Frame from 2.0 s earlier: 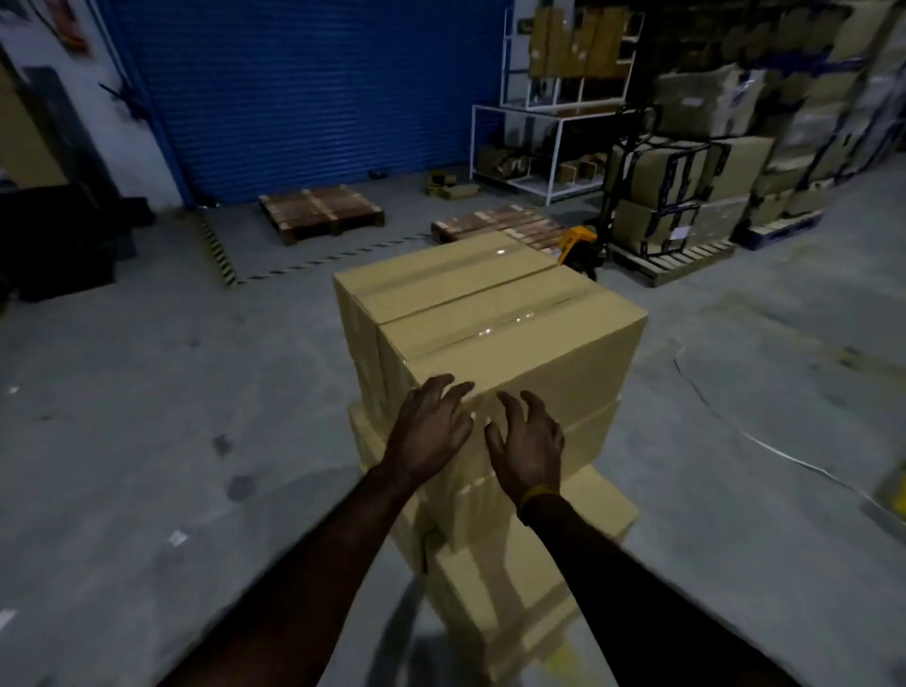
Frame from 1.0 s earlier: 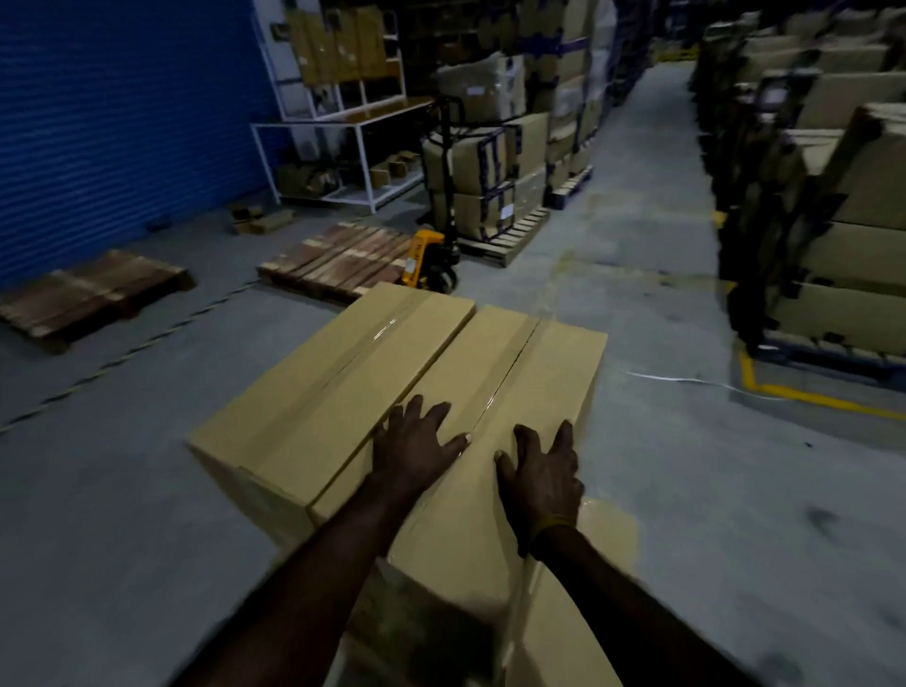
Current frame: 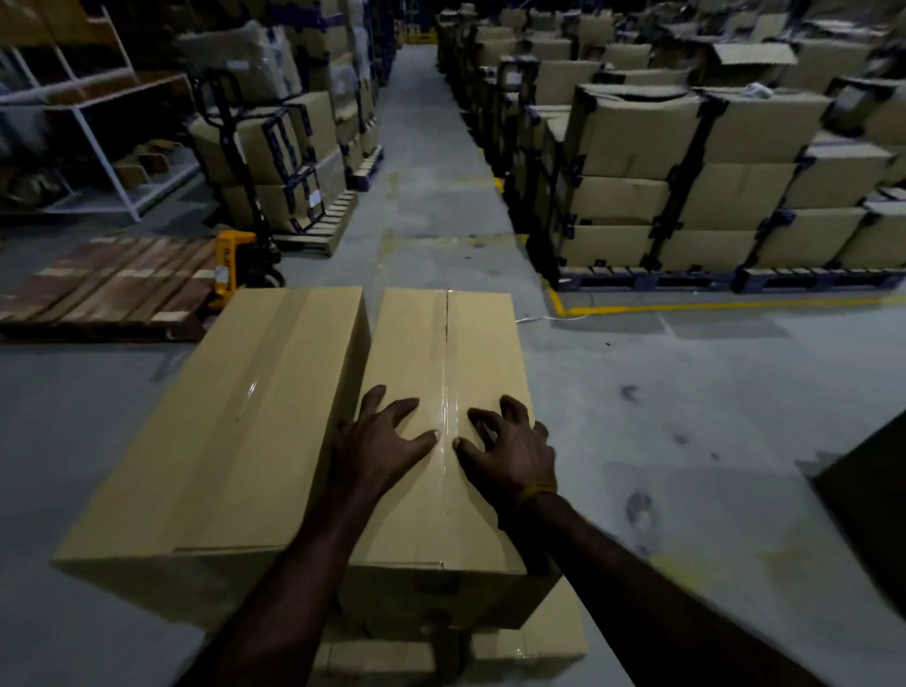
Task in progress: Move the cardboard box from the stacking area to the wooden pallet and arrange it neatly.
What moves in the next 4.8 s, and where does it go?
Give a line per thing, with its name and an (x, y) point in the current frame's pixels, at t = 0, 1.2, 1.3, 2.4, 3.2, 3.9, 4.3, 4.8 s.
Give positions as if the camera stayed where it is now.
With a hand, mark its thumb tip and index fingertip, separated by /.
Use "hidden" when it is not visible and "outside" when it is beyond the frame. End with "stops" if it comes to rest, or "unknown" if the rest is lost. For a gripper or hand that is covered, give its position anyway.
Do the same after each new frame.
long taped cardboard box: (447, 432) outside hidden hidden hidden hidden hidden hidden
left hand: (436, 432)/(414, 397) outside outside unknown
right hand: (458, 441)/(475, 411) outside unknown

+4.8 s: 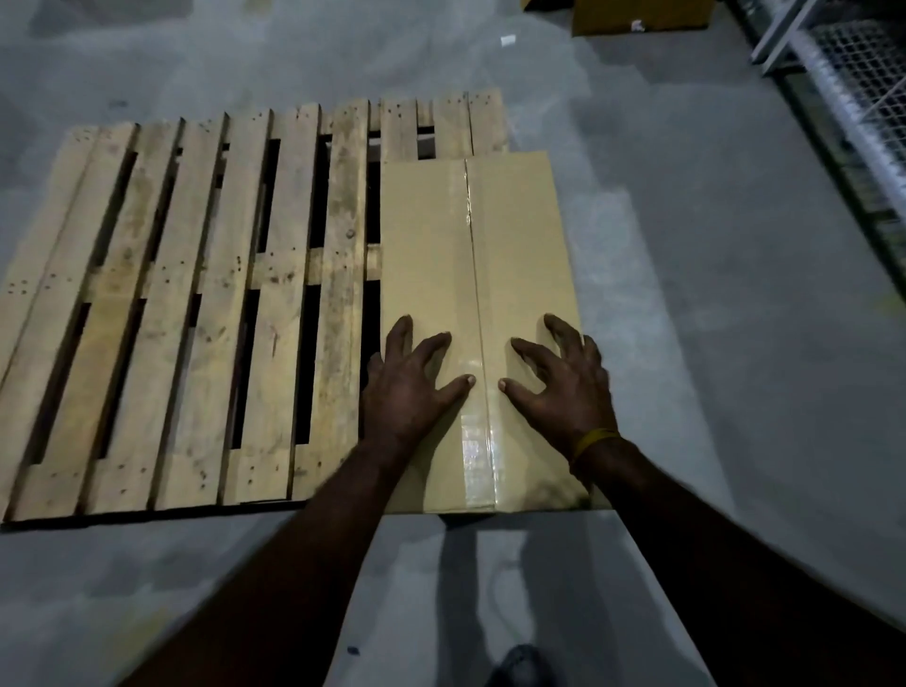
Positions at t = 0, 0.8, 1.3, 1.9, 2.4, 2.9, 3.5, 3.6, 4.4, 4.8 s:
long taped cardboard box: (480, 326) (480, 360) (495, 365) (505, 367) (507, 367) (502, 384) hidden hidden hidden hidden
left hand: (472, 378)/(442, 332) (458, 499)/(448, 432) (471, 507)/(467, 453) (470, 510)/(471, 459) (468, 509)/(470, 461) (444, 522)/(440, 474) unknown
right hand: (505, 382)/(518, 341) (535, 508)/(529, 444) (584, 506)/(565, 471) (590, 511)/(576, 478) (594, 513)/(577, 480) (552, 537)/(534, 494) unknown

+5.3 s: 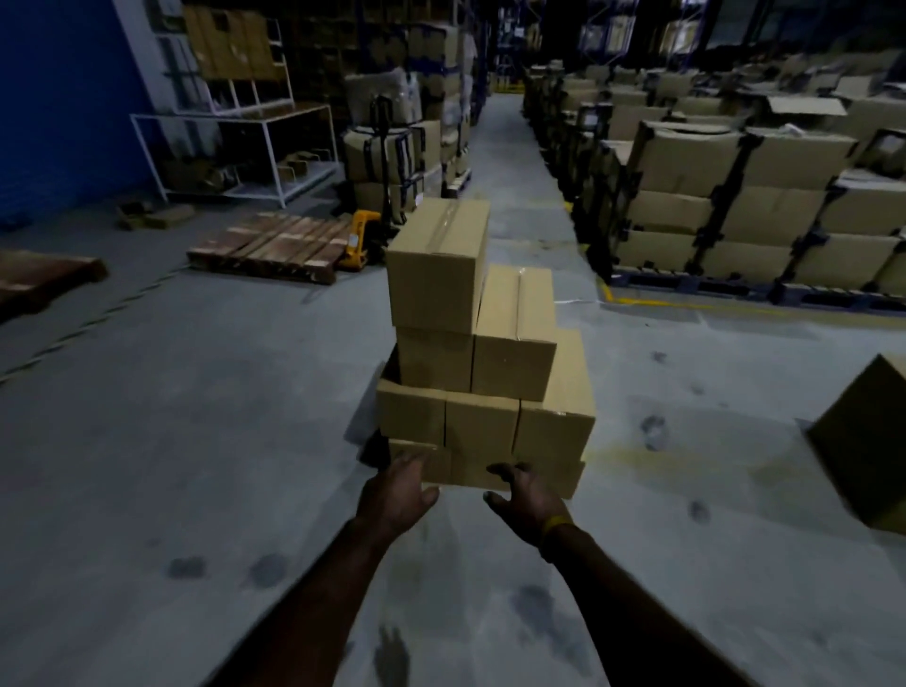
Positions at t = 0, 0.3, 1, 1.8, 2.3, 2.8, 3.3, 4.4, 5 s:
long taped cardboard box: (440, 262) (440, 262) (440, 262) (447, 255) (450, 259) (483, 258) (570, 332) outside hidden
left hand: (440, 475)/(432, 442) (421, 366)/(414, 344) (428, 253)/(419, 239) (427, 230)/(420, 222) (427, 228)/(422, 223) (465, 229)/(465, 222) (548, 279)/(559, 272) outside unknown
right hand: (483, 486)/(489, 459) (457, 381)/(463, 360) (467, 258)/(475, 246) (458, 238)/(468, 232) (459, 231)/(474, 230) (489, 235)/(508, 234) (569, 305)/(593, 304) outside unknown

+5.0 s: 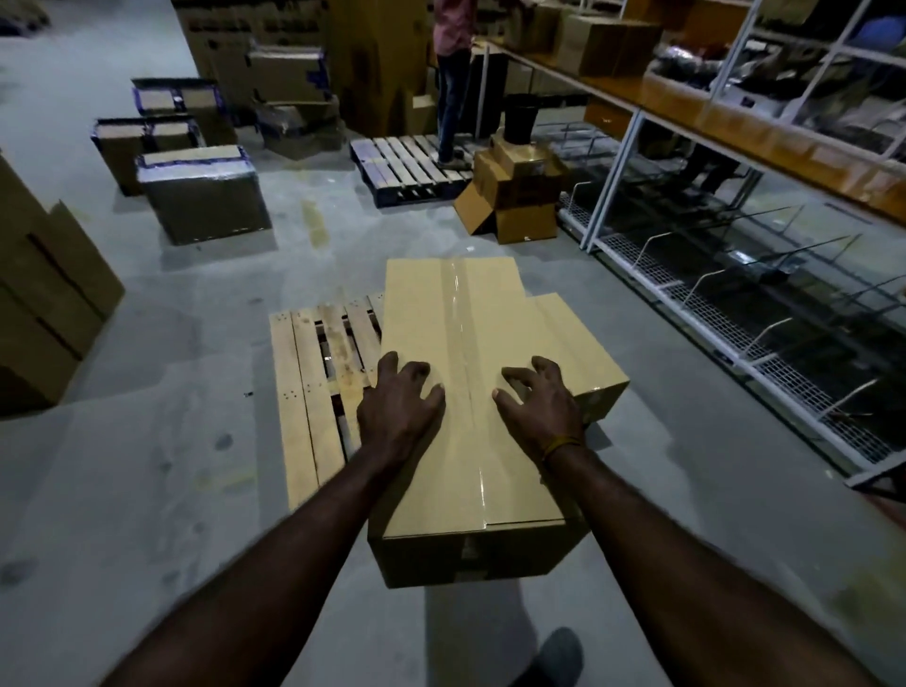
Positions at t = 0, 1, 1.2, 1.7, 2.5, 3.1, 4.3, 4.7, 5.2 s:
long taped cardboard box: (467, 404) (497, 372) (492, 379) (496, 390) (498, 382) (499, 378) (497, 367) stops
left hand: (444, 381)/(426, 361) (500, 351)/(487, 341) (496, 363)/(484, 355) (499, 381)/(488, 371) (527, 429)/(516, 409) (525, 427)/(519, 407) (521, 416)/(516, 397) stops
right hand: (499, 389)/(507, 370) (525, 350)/(525, 340) (518, 361)/(517, 351) (518, 378)/(517, 367) (552, 429)/(541, 407) (567, 415)/(550, 401) (557, 399)/(557, 392) (564, 406)/(554, 395) (557, 402)/(556, 391)

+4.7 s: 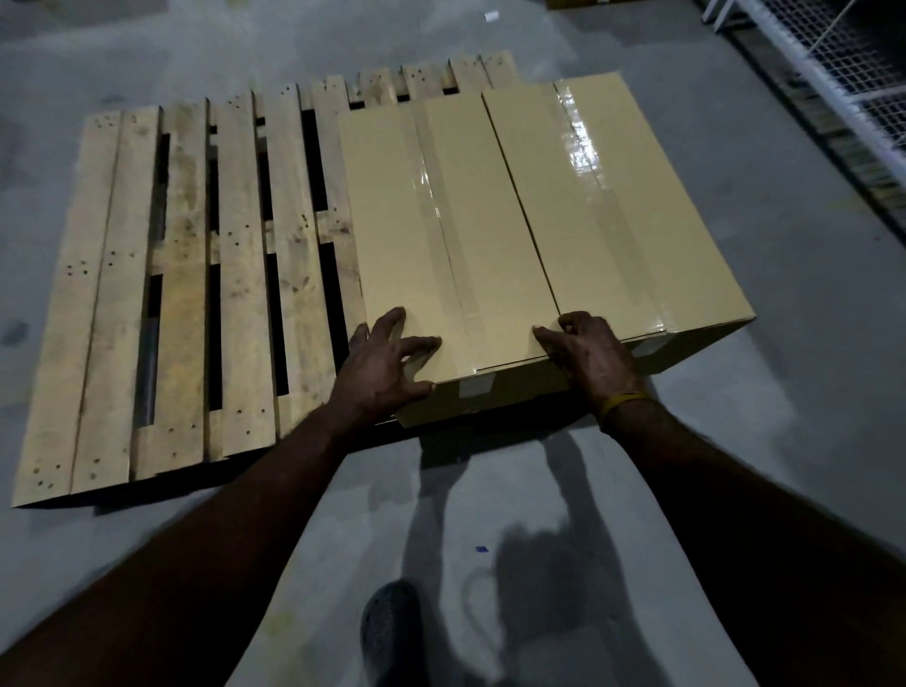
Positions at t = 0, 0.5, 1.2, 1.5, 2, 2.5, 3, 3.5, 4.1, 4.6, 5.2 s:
left hand: (432, 387)/(433, 335) (429, 382)/(430, 331) (253, 597)/(159, 374) unknown
right hand: (559, 364)/(540, 333) (541, 354)/(546, 324) (503, 459)/(485, 264) unknown

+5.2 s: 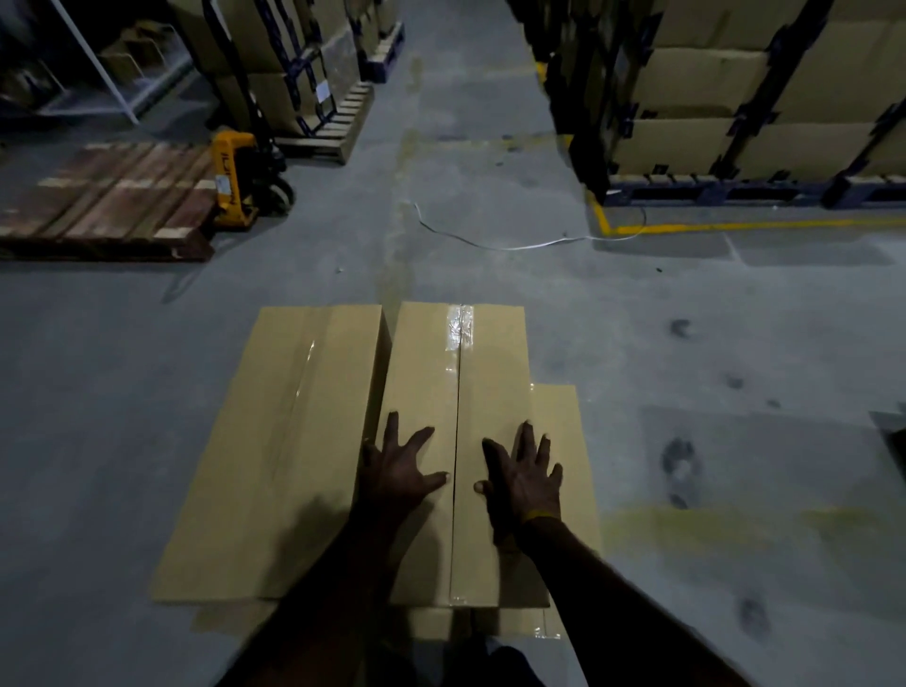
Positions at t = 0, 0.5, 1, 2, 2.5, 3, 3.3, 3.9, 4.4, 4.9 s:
long taped cardboard box: (456, 446) (470, 449) (485, 502) hidden hidden hidden hidden hidden hidden hidden
left hand: (451, 474)/(429, 426) (461, 473)/(442, 435) (453, 561)/(443, 504) unknown
right hand: (481, 482)/(490, 437) (489, 472)/(505, 439) (493, 567)/(529, 517) unknown

